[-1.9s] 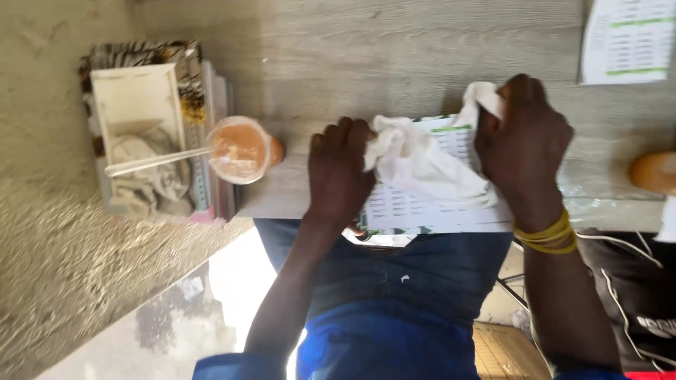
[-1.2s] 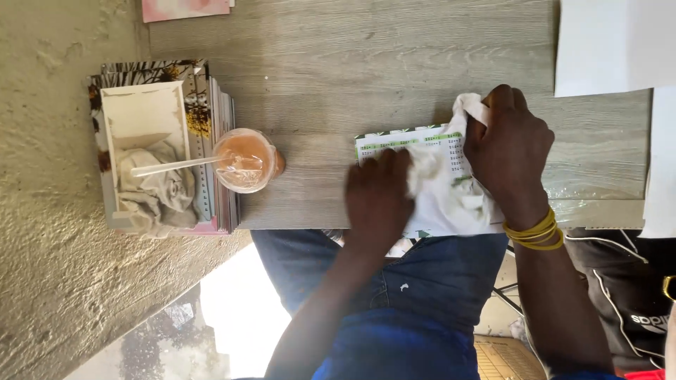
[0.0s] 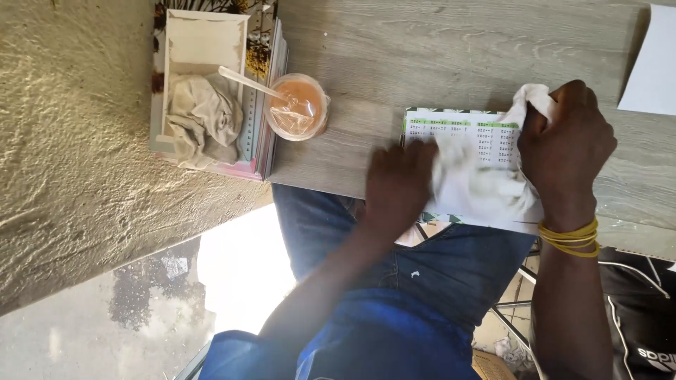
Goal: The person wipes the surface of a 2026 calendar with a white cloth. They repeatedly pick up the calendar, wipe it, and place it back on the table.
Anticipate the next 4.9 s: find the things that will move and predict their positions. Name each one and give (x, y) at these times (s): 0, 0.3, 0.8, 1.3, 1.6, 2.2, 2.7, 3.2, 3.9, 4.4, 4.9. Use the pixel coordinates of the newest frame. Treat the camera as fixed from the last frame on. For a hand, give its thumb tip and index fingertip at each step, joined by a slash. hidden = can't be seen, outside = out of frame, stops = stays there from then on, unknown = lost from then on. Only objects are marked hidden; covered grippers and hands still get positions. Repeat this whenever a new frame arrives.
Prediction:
white cloth: (481, 179) (476, 180) (457, 200) (486, 199) (451, 206) (530, 219) (535, 211) (501, 232) (447, 203) (474, 219) (444, 234)
left hand: (417, 161)/(425, 150) (411, 183)/(417, 160) (414, 183)/(422, 186) (410, 180)/(419, 187) (406, 192)/(422, 186) (493, 185)/(507, 189) (498, 181)/(509, 186) (459, 200)/(478, 182) (414, 184)/(430, 171) (405, 199)/(419, 175) (405, 203)/(416, 193)
right hand: (545, 110)/(558, 108) (542, 110)/(557, 108) (463, 122)/(476, 111) (531, 119)/(553, 120) (426, 123)/(432, 102) (538, 141)/(560, 144) (544, 134)/(571, 135) (539, 229)/(556, 231) (462, 129)/(482, 118) (542, 171)/(565, 187) (472, 212)/(485, 204)

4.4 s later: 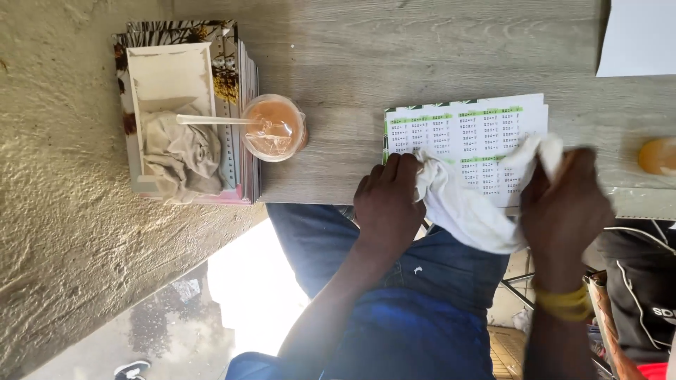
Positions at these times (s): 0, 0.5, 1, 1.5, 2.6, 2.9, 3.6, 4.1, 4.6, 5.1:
white cloth: (472, 209) (445, 225) (407, 252) (396, 288) (347, 100) stops
2026 calendar board with green patterned edge: (467, 154) (467, 154) (467, 154) (467, 154) (466, 154) (468, 152) (472, 157) (474, 159) (469, 166) (518, 154)
left hand: (400, 199)/(410, 174) (400, 203)/(409, 193) (389, 254)/(393, 240) (387, 286)/(380, 275) (371, 249)/(361, 235) (388, 237)/(384, 226) (408, 228)/(407, 209) (391, 225)/(390, 201) (387, 216)/(385, 203) (408, 234)/(397, 203)
right hand: (534, 149)/(559, 162) (470, 202)/(481, 191) (417, 252)/(420, 229) (425, 304)/(406, 284) (446, 234)/(442, 202) (447, 247)/(450, 213) (518, 241)/(564, 209) (540, 238)/(556, 217) (561, 228)/(558, 222) (592, 235)/(602, 219)

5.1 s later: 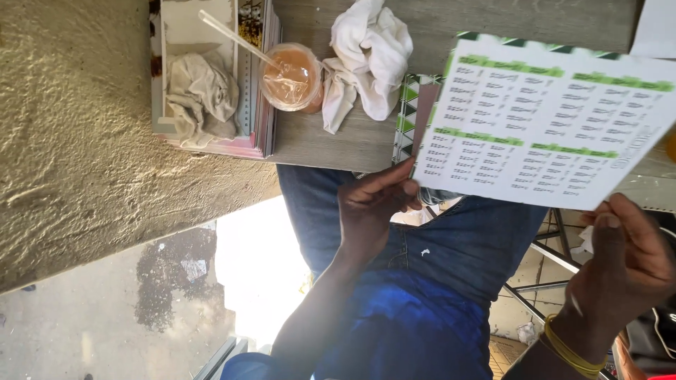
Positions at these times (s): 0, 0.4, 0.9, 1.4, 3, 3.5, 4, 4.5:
2026 calendar board with green patterned edge: (537, 125) (551, 139) (549, 152) (543, 148) hidden outside outside outside
2026 calendar paper sheet: (657, 28) (657, 28) (657, 28) (657, 28) (657, 28) (657, 28) outside outside
left hand: (415, 192)/(407, 161) (422, 199)/(422, 176) (412, 196)/(411, 175) (401, 186)/(399, 168) (356, 157)/(359, 151) (358, 134)/(368, 132) (360, 142)/(372, 140) (361, 146)/(374, 146)
right hand: (607, 213)/(619, 198) (612, 220)/(625, 194) (616, 223)/(627, 208) (617, 228)/(624, 213) unknown

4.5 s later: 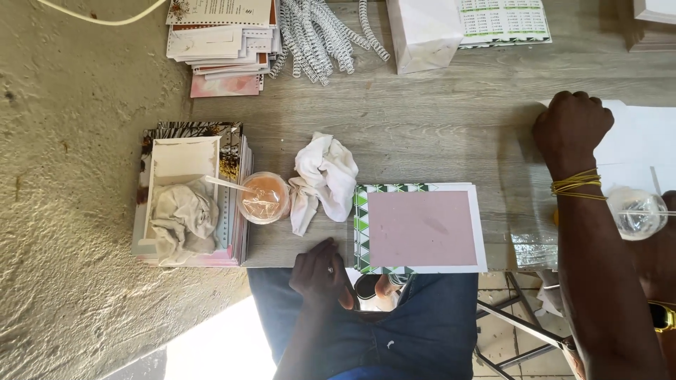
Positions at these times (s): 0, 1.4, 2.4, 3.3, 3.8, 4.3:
2026 calendar paper sheet: (600, 134) (471, 216) (448, 248) (471, 322) (465, 306) (458, 296)
left hand: (324, 250)/(336, 249) (416, 321)/(411, 317) (383, 272)/(382, 270) (387, 316)/(383, 302) (334, 275)/(338, 266) (349, 272)/(347, 273)
right hand: (552, 115)/(559, 117) (542, 249)/(548, 249) (500, 289)/(504, 246) (540, 304)/(551, 306) (576, 298)/(582, 285) (567, 276)/(573, 270)

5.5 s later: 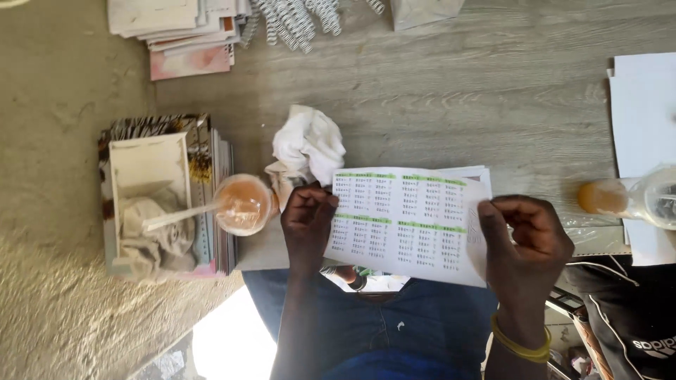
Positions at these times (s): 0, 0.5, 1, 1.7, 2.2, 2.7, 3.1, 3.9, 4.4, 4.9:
2026 calendar paper sheet: (410, 225) (427, 234) (423, 245) (428, 222) stops
left hand: (335, 198)/(326, 200) (341, 227)/(346, 222) (345, 239)/(356, 217) (354, 218)/(362, 200) (353, 217)/(364, 199) (353, 217)/(364, 197) (354, 217)/(364, 195) (354, 214)/(361, 186) (356, 214)/(361, 186) (353, 221)/(360, 187)
right hand: (487, 204)/(499, 204) (503, 203)/(515, 201) (487, 216)/(489, 202) (486, 194)/(487, 179) stops

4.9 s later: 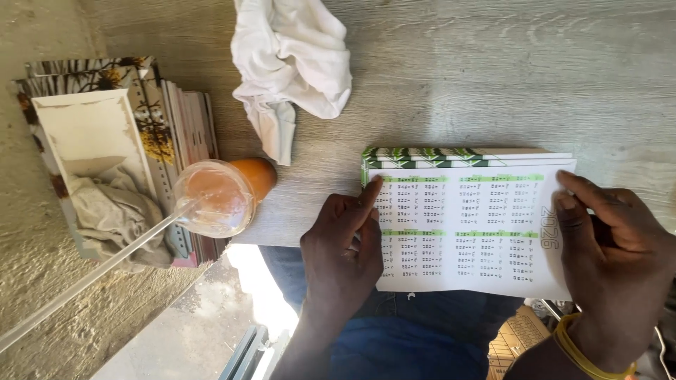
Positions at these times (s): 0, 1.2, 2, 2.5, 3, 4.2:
right hand: (563, 196)/(575, 173) (561, 206)/(566, 184) (559, 201)/(570, 179) (562, 200)/(570, 181) (563, 201)/(571, 180) (560, 205)/(567, 185)

